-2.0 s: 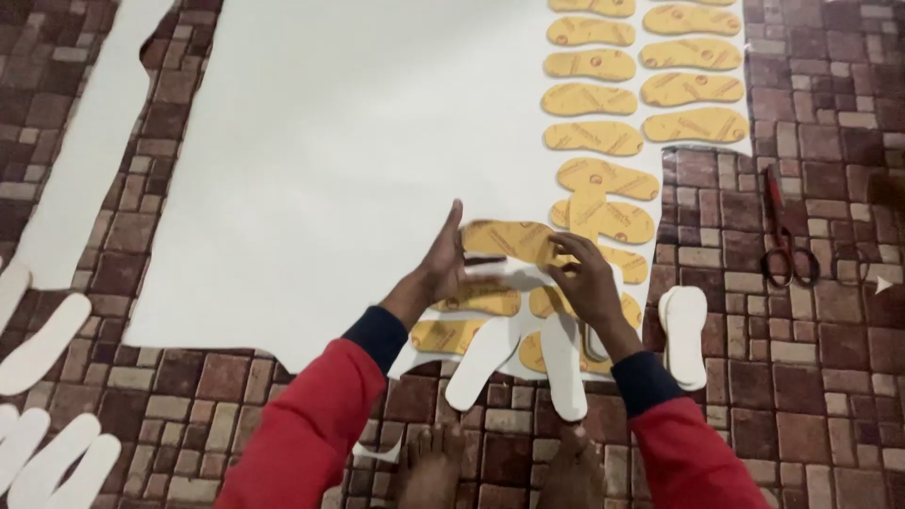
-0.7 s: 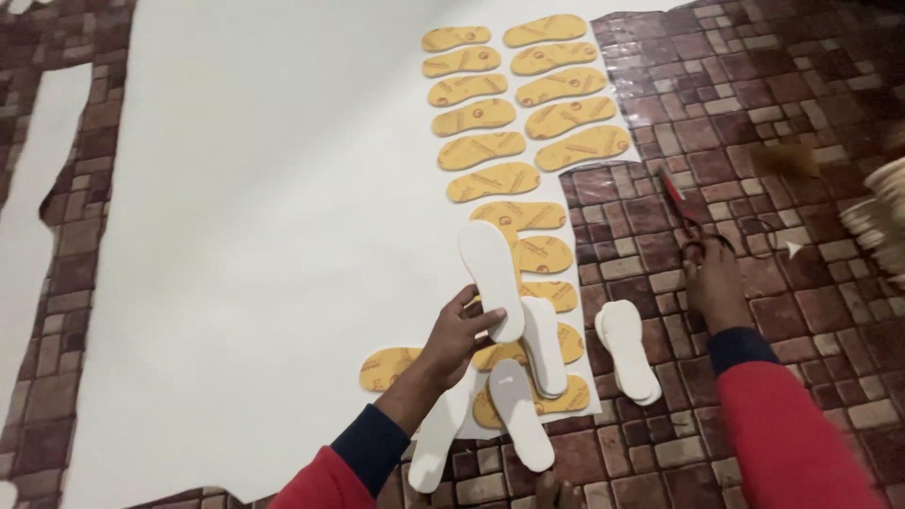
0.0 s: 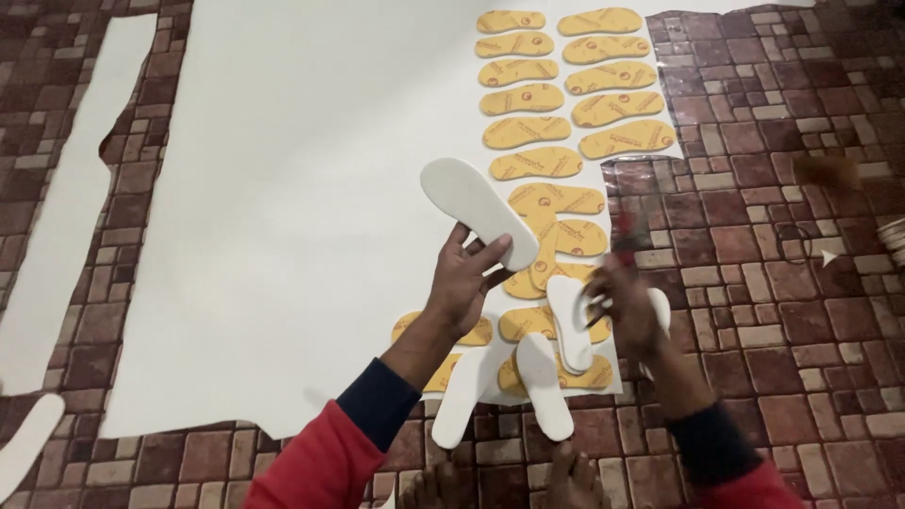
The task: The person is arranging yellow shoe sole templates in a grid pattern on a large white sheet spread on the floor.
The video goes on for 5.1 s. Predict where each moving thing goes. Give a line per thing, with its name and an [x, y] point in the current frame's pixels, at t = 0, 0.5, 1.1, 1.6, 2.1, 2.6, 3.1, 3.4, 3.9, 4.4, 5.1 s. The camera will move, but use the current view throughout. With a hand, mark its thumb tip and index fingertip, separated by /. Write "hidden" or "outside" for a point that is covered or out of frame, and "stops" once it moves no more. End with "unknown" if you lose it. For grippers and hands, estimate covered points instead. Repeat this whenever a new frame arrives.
red-handled scissors: [622, 262] [529, 271] [543, 275] [544, 281] [594, 263] [704, 287] [672, 305] stops
yellow and white sole template: [479, 213] [468, 214] [481, 217] [481, 220] [505, 228] [478, 240] [506, 252] [483, 265] [444, 283] stops
left hand: [507, 238]/[492, 217] [495, 239]/[480, 214] [507, 244]/[494, 216] [506, 250]/[493, 222] [527, 258]/[516, 232] [489, 268]/[490, 235] [492, 289]/[498, 255] [471, 303]/[460, 251] [404, 285]/[392, 278] [409, 292]/[403, 279] [406, 298]/[403, 284]
right hand: [605, 265]/[592, 277] [514, 300]/[512, 301] [536, 296]/[537, 323] [543, 301]/[547, 332] [586, 272]/[582, 309] [704, 321]/[708, 318] [595, 253]/[599, 242] [516, 249]/[515, 237] [489, 301]/[480, 268] [493, 307]/[485, 281] [494, 306]/[485, 288]

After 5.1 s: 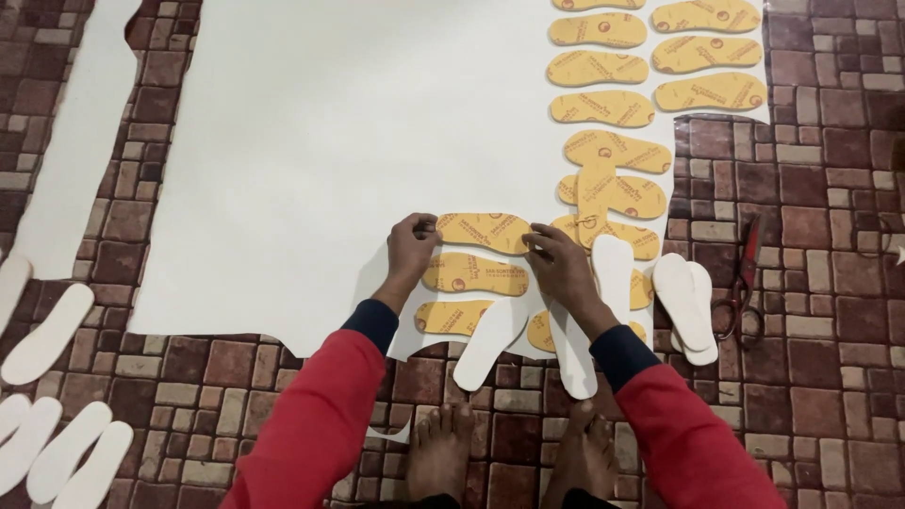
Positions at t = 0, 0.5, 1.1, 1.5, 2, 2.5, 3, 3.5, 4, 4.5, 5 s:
yellow and white sole template: [489, 345] [489, 345] [489, 345] [489, 345] [489, 345] [488, 333] [497, 212] [502, 182] stops
left hand: [438, 236]/[436, 220] [441, 239]/[437, 221] [441, 236]/[437, 218] [439, 237]/[438, 219] [470, 249]/[473, 234] [518, 330]/[521, 294] [468, 189]/[462, 160] [459, 183]/[451, 174] stops
right hand: [530, 256]/[523, 235] [536, 258]/[546, 213] [533, 255]/[528, 235] [533, 256]/[529, 236] [537, 255]/[530, 236] [533, 254]/[528, 242] [521, 250]/[528, 233] [547, 207]/[549, 182] [541, 203]/[557, 170] [541, 204]/[570, 163] [539, 202]/[544, 184]

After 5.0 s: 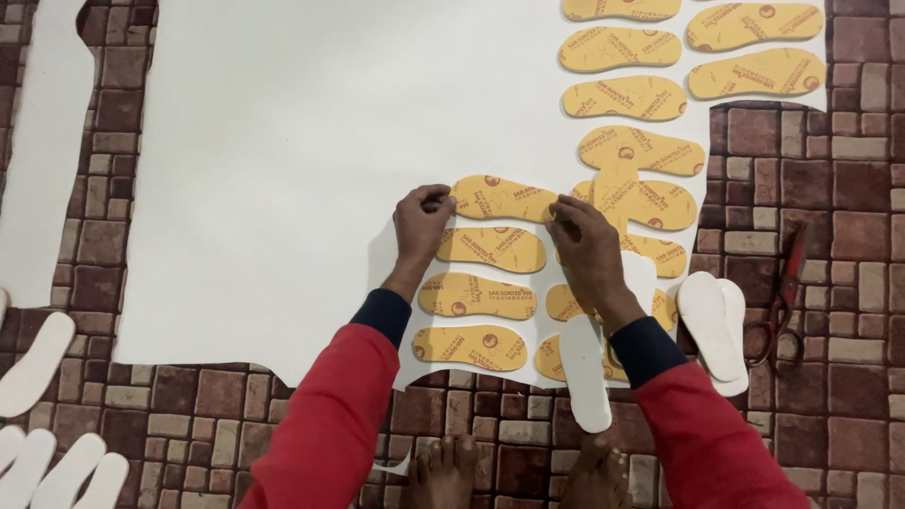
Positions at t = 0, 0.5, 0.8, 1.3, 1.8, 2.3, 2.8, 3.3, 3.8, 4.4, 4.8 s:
yellow and white sole template: [615, 198] [615, 198] [615, 198] [610, 201] [585, 182] [547, 175] [517, 154] [519, 162] [518, 160] [515, 155] [512, 152]
left hand: [454, 201]/[447, 189] [453, 200]/[448, 189] [454, 200]/[448, 189] [464, 221]/[468, 206] [572, 281]/[561, 222] [501, 191]/[484, 176] [474, 143]/[464, 129] [469, 141]/[467, 127] [467, 143]/[466, 129] [467, 148]/[461, 130] [555, 297]/[568, 282]
right hand: [549, 225]/[554, 202] [549, 225]/[553, 204] [550, 226]/[553, 205] [586, 249]/[629, 203] [548, 220]/[601, 193] [593, 201]/[630, 162] [560, 169]/[561, 142] [558, 167]/[574, 128] [557, 166]/[558, 150] [560, 186]/[551, 171] [562, 325]/[573, 279]

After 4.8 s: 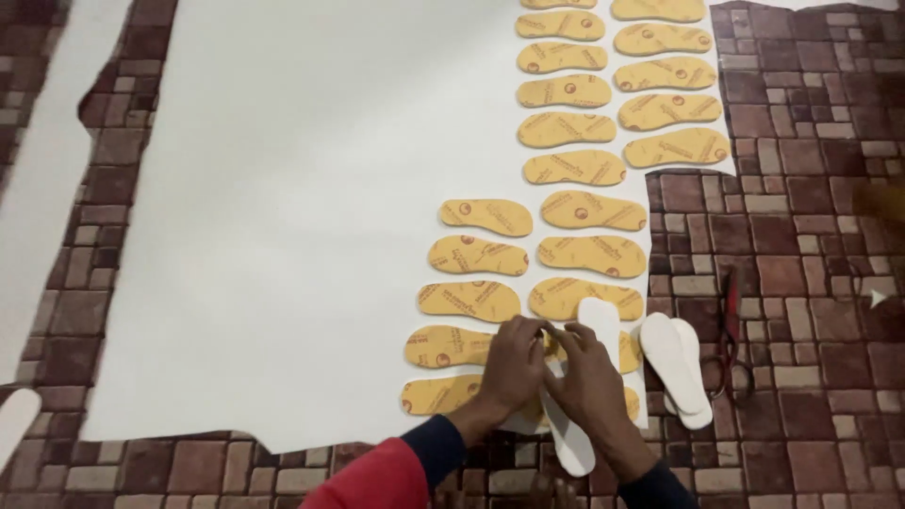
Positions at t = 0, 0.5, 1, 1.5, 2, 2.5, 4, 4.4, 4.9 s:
red-handled scissors: [730, 339] [730, 339] [730, 339] [730, 339] [730, 339] [730, 339] [722, 313] [583, 306] [586, 308]
yellow and white sole template: [567, 421] [557, 394] [537, 287] [507, 223] [485, 177] [492, 179] [570, 220] [515, 219] [537, 225]
left hand: [536, 342]/[547, 328] [553, 362]/[555, 324] [497, 266]/[483, 252] [463, 223]/[455, 210] [441, 172]/[435, 160] [445, 171]/[444, 157] [546, 270]/[549, 239] [551, 255]/[539, 232] [564, 262]/[548, 237]
right hand: [545, 369]/[551, 326] [565, 389]/[559, 347] [571, 329]/[574, 300] [549, 252]/[555, 223] [519, 197]/[529, 163] [525, 184]/[527, 157] [694, 321]/[706, 322] [574, 353]/[566, 336] [572, 355]/[569, 344]

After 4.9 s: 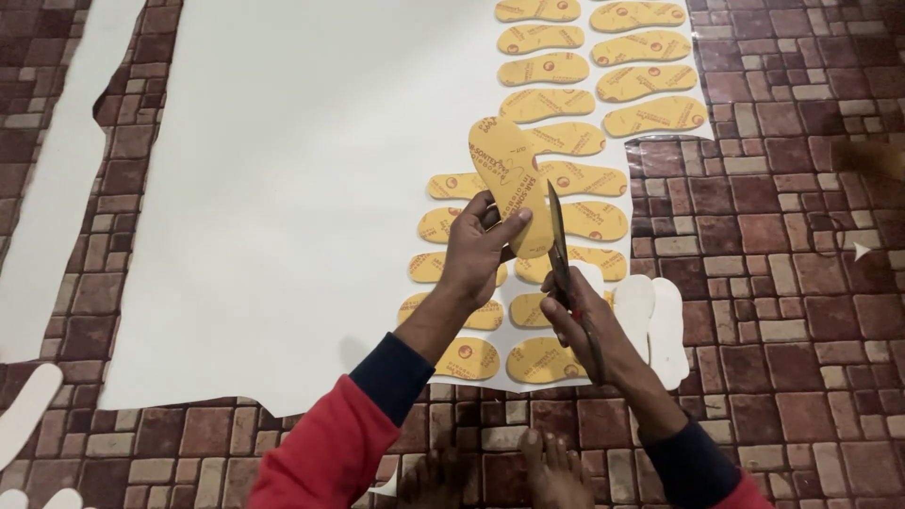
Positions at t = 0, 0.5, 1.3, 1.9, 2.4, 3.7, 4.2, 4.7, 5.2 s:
red-handled scissors: [561, 263] [564, 267] [573, 265] [590, 256] [692, 267] stops
yellow and white sole template: [512, 187] [515, 192] [521, 196] [527, 202] [504, 204] [463, 142] [460, 134] stops
left hand: [531, 210]/[518, 191] [532, 214]/[520, 200] [539, 221]/[524, 206] [544, 223]/[528, 206] [515, 216]/[512, 204] [428, 148]/[418, 142] [423, 147]/[418, 138] stops
right hand: [543, 298]/[543, 293] [547, 284]/[550, 311] [549, 287]/[548, 302] [567, 269]/[567, 296] [683, 298]/[687, 290] [505, 159]/[506, 126] [496, 148]/[513, 104] [499, 151]/[500, 125] [498, 150]/[492, 141]

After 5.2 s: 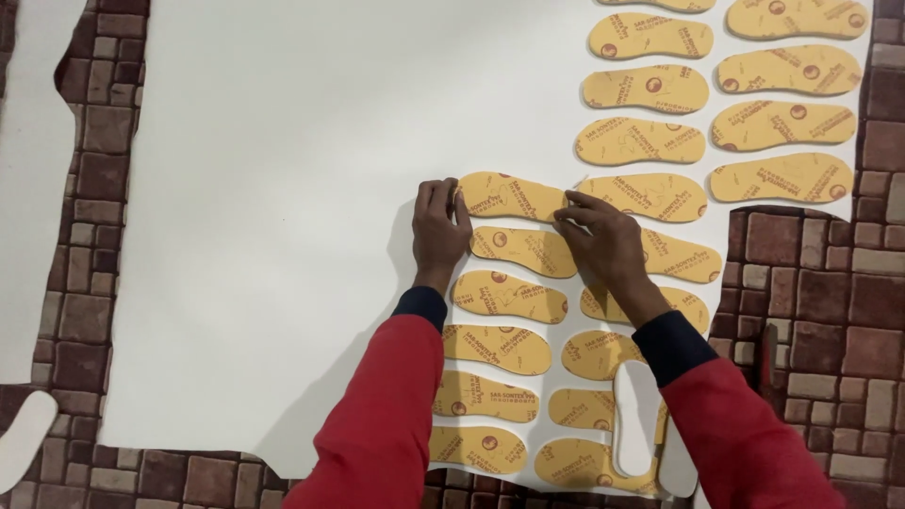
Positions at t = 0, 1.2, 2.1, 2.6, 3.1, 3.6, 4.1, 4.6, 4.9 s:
yellow and white sole template: [513, 197] [510, 198] [507, 222] stops
yellow and white sole template: [636, 417] [636, 417] [636, 417] [648, 440] [603, 407] stops
yellow and white sole template: [677, 455] [677, 455] [677, 455] [677, 455] [692, 452] [631, 380] [592, 355] [582, 354] [569, 335]
small stack of sole templates: [722, 498] [722, 498] [722, 498] [722, 498] [722, 498] [721, 498] [720, 501] outside [737, 424]
left hand: [457, 195]/[457, 182] [460, 199]/[451, 176] [560, 352]/[564, 336] [598, 379]/[596, 355] [626, 390]/[618, 366] [623, 369]/[620, 343] [590, 351]/[584, 326] [583, 349]/[576, 326] [564, 335]/[558, 308]
right hand: [562, 221]/[556, 209] [575, 192]/[579, 177] [625, 384]/[660, 349] [643, 410]/[670, 360] [681, 410]/[699, 382] [704, 424]/[731, 398] [682, 444]/[712, 394] [777, 455]/[781, 382] [718, 360]/[732, 323]

